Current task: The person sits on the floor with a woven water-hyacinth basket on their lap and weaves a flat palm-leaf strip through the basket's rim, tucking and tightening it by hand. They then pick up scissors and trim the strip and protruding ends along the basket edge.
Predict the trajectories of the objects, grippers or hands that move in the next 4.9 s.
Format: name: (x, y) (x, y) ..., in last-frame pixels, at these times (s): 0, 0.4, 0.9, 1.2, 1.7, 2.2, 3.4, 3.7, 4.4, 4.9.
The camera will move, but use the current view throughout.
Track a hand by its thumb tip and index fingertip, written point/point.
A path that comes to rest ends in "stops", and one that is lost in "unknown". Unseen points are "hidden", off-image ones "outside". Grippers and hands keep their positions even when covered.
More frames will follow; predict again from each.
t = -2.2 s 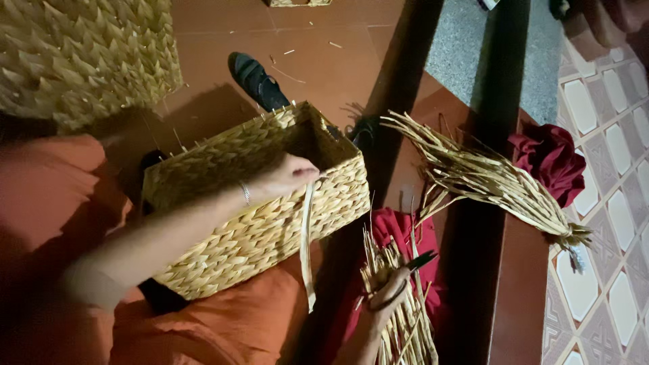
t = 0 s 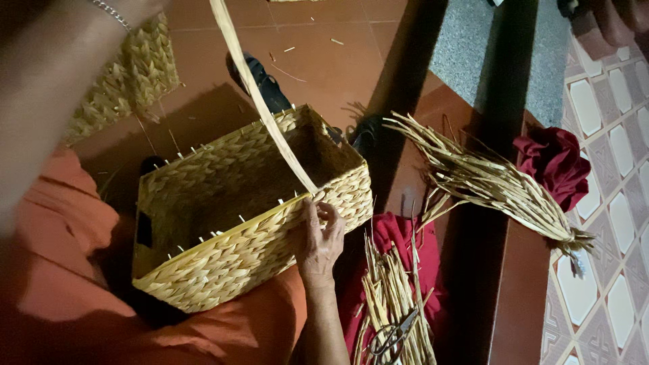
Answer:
flat pale palm-leaf strip: (255, 96) (260, 114) (243, 139) (256, 134) (266, 132) (278, 175) (319, 286) (321, 284) (303, 242) (284, 249)
left hand: outside/(202, 3) (273, 93)/(282, 130) (302, 184)/(300, 174) (305, 186)/(306, 179) (312, 186)/(315, 185) (310, 196)/(307, 190) (300, 183)/(299, 188) (301, 188)/(302, 190) (299, 195)/(292, 197) (297, 198)/(293, 198)
right hand: (300, 224)/(307, 199) (306, 217)/(309, 198) (305, 221)/(311, 196) (304, 217)/(311, 197) (307, 203)/(311, 204) (322, 242)/(323, 241) (325, 345)/(328, 342) (326, 344)/(328, 337) (306, 243)/(310, 237) (281, 249)/(277, 267)

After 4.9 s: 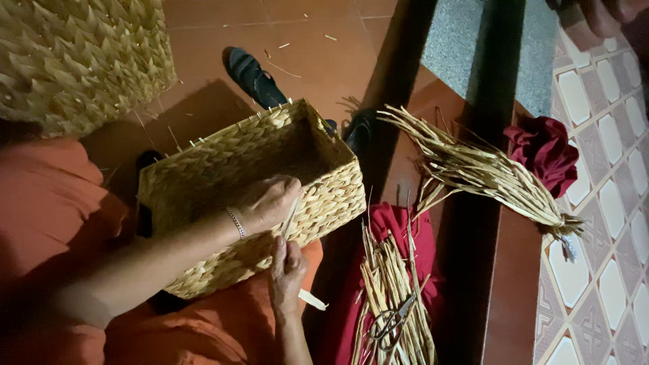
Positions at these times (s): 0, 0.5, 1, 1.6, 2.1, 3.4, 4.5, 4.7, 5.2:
flat pale palm-leaf strip: (284, 241) (270, 239) (246, 202) (247, 203) (235, 189) (246, 106) (278, 135) (279, 134) (286, 139)
left hand: (295, 191)/(291, 192) (293, 197)/(296, 186) (278, 179)/(274, 190) (280, 176)/(273, 189) (271, 153)/(274, 161) (189, 20)/(192, 36) (304, 182)/(305, 174) (303, 177)/(306, 171) (294, 192)/(303, 168)
right hand: (280, 242)/(277, 259) (272, 251)/(263, 257) (309, 203)/(317, 183) (304, 206)/(313, 179) (315, 187)/(318, 168) (301, 214)/(302, 192) (308, 220)/(306, 194) (307, 210)/(310, 195) (307, 201)/(312, 202)

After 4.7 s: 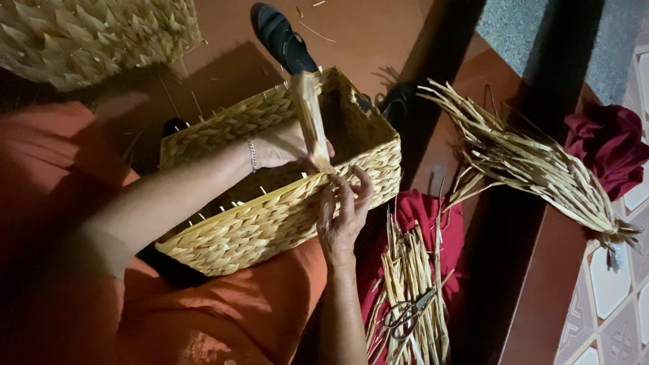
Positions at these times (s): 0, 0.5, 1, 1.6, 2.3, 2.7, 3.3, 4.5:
flat pale palm-leaf strip: (306, 106) (313, 112) (326, 191) (318, 253) (307, 220) (312, 227) (295, 169) (278, 77)
left hand: (328, 156)/(332, 148) (318, 171)/(328, 145) (320, 180)/(321, 168) (320, 178)/(321, 172) (314, 176)/(306, 176) (313, 187)/(315, 178) (317, 141)/(312, 147) (238, 5)/(215, 9)
right hand: (330, 191)/(334, 176) (331, 182)/(336, 184) (340, 302)/(344, 305) (316, 333)/(324, 332) (306, 225)/(307, 236) (311, 236)/(304, 244) (332, 171)/(334, 163) (321, 197)/(321, 178)

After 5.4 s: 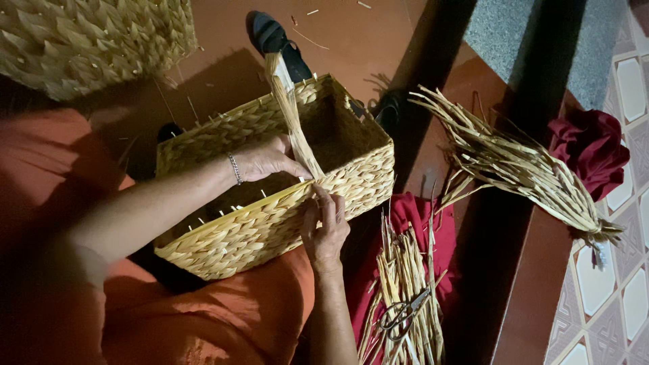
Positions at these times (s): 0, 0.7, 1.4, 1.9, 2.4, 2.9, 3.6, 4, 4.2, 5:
flat pale palm-leaf strip: (285, 101) (286, 107) (309, 247) (308, 255) (302, 236) (292, 239) (262, 185) (247, 93) (253, 84) (270, 104)
left hand: (308, 176)/(310, 162) (309, 176)/(316, 171) (309, 173)/(315, 173) (313, 173)/(312, 172) (299, 181)/(311, 174) (307, 181)/(312, 162) (303, 146)/(307, 154) (246, 79)/(236, 65) (244, 59)/(195, 5) (258, 78)/(259, 93)
right hand: (316, 203)/(317, 185) (322, 195)/(320, 198) (315, 329)/(314, 331) (312, 326)/(318, 314) (301, 237)/(302, 244) (289, 246)/(286, 264) (320, 185)/(328, 165) (314, 199)/(316, 181) (312, 204)/(311, 185) (307, 214)/(308, 189)

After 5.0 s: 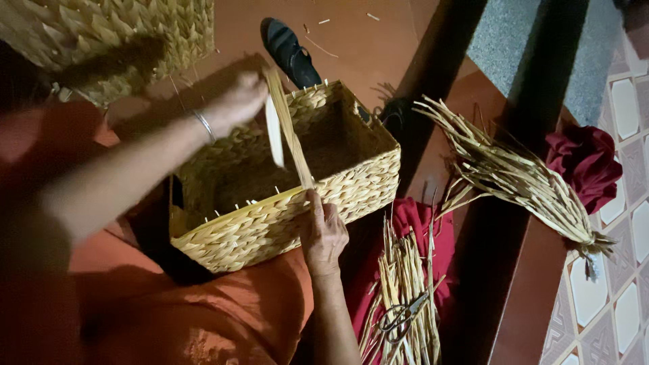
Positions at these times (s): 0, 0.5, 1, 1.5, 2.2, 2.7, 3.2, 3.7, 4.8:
small rectangular woven basket: (285, 177) (283, 177) (284, 177) (284, 177) (285, 176) (283, 175) (286, 171) (289, 168) (300, 166)
flat pale palm-leaf strip: (279, 106) (275, 132) (296, 139) (302, 136) (309, 210) (298, 269) (301, 254) (290, 231) (271, 134)
left hand: (269, 81)/(268, 96) (298, 170)/(300, 158) (307, 171)/(314, 161) (308, 180)/(320, 170) (306, 174)/(312, 171) (303, 184)/(306, 180) (306, 183)/(299, 183) (308, 190)/(299, 188) (263, 111)/(262, 112)
right hand: (311, 215)/(313, 190) (311, 215)/(314, 191) (311, 211)/(314, 192) (312, 200)/(321, 192) (332, 264)/(328, 269) (295, 339)/(298, 334) (304, 229)/(302, 234) (282, 234)/(277, 246) (315, 200)/(333, 177)

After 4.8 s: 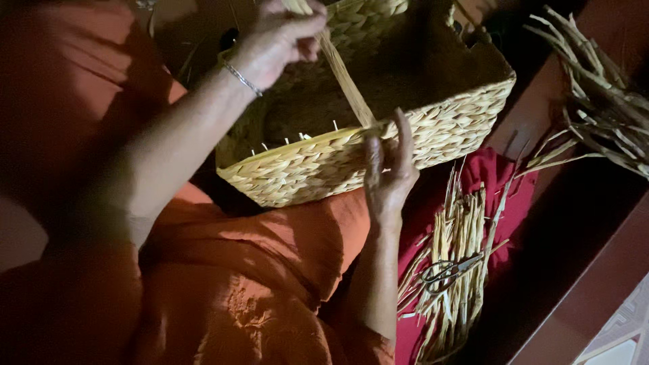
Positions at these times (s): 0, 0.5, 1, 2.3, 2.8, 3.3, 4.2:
small rectangular woven basket: (360, 96) (361, 105) (361, 98) (354, 102) (353, 103) (352, 104) (346, 103)
flat pale palm-leaf strip: (330, 53) (330, 46) (331, 40) (365, 71) (376, 72) (368, 71) (340, 202)
right hand: (372, 140)/(398, 114) (355, 157)/(359, 138) (356, 163)/(354, 139) (355, 167)/(356, 139) (357, 161)/(358, 140) (356, 142)/(362, 141) (330, 277)/(341, 276)

